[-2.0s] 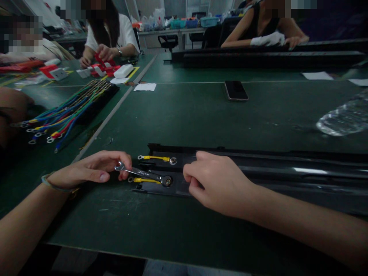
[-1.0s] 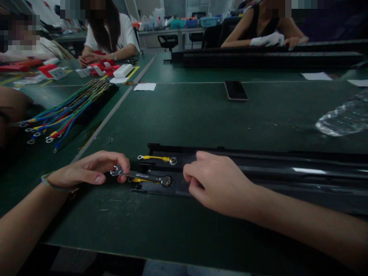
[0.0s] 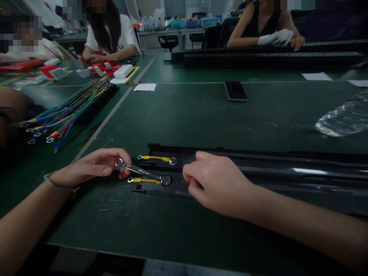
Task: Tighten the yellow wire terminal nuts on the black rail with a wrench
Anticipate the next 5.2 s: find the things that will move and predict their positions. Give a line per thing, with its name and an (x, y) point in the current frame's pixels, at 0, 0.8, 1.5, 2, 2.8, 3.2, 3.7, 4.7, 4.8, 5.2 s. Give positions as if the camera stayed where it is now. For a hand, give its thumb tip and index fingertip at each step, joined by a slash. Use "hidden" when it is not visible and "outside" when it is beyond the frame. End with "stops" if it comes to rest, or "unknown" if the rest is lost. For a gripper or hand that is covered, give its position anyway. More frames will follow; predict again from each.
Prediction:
silver combination wrench: (144, 172) (142, 176) (139, 180) (143, 173) (138, 182) (138, 185) (141, 176) (140, 179) (138, 181) (138, 185)
left hand: (112, 171)/(129, 164) (105, 177)/(125, 169) (101, 181)/(119, 180) (107, 173)/(127, 166) (94, 186)/(121, 181) (87, 190)/(119, 185) (101, 176)/(123, 171) (98, 180)/(121, 177) (96, 184)/(121, 181) (87, 192)/(117, 187)

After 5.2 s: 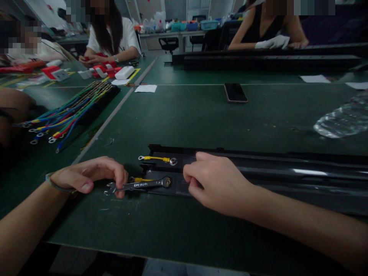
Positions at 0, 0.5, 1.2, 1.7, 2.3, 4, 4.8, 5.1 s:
silver combination wrench: (139, 185) (140, 180) (145, 172) (141, 179) (139, 181) (139, 185) (144, 174) (145, 171)
left hand: (90, 191)/(119, 187) (99, 182)/(123, 179) (107, 169)/(133, 162) (99, 178)/(124, 174) (94, 185)/(122, 181) (92, 190)/(122, 187) (96, 177)/(131, 164) (97, 176)/(137, 158)

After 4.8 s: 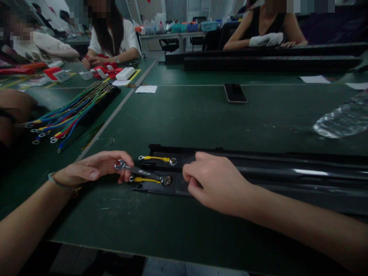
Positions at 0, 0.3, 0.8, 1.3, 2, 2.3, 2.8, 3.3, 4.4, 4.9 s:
silver combination wrench: (144, 173) (146, 171) (142, 176) (139, 184) (143, 175) (145, 172) (144, 173) (140, 178) stops
left hand: (97, 176)/(132, 164) (99, 175)/(137, 158) (94, 178)/(130, 166) (88, 188)/(126, 179) (98, 175)/(131, 166) (100, 173)/(134, 160) (99, 174)/(132, 163) (95, 181)/(126, 176) (98, 179)/(129, 172) (102, 180)/(130, 174)

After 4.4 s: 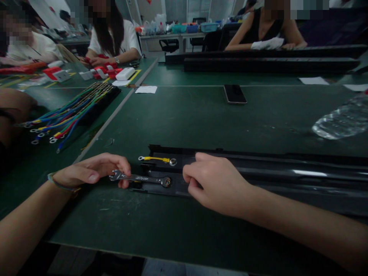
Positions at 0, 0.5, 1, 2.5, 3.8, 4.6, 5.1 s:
left hand: (97, 179)/(128, 173) (102, 181)/(130, 174) (105, 182)/(131, 176) (112, 185)/(133, 177) stops

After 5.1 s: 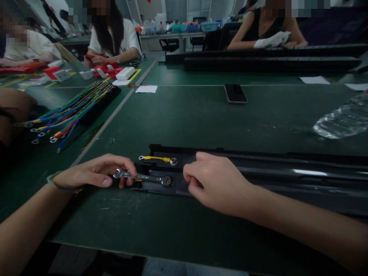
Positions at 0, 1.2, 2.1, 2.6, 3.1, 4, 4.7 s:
left hand: (112, 184)/(134, 177) (115, 185)/(136, 176) (113, 181)/(137, 170) (110, 184)/(134, 174) (106, 187)/(128, 183) (109, 178)/(139, 163) (108, 181)/(132, 173)

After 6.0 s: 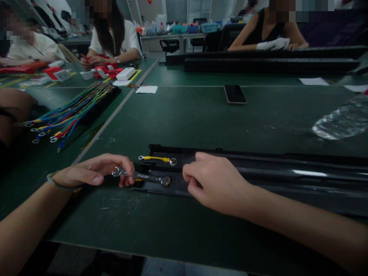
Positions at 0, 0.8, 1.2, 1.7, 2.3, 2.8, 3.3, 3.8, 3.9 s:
left hand: (104, 182)/(131, 176) (107, 183)/(133, 175) (111, 183)/(134, 175) (113, 183)/(134, 176) (113, 183)/(134, 177) (114, 183)/(134, 176) (111, 184)/(132, 179) (107, 187)/(129, 184) (106, 187)/(128, 184)

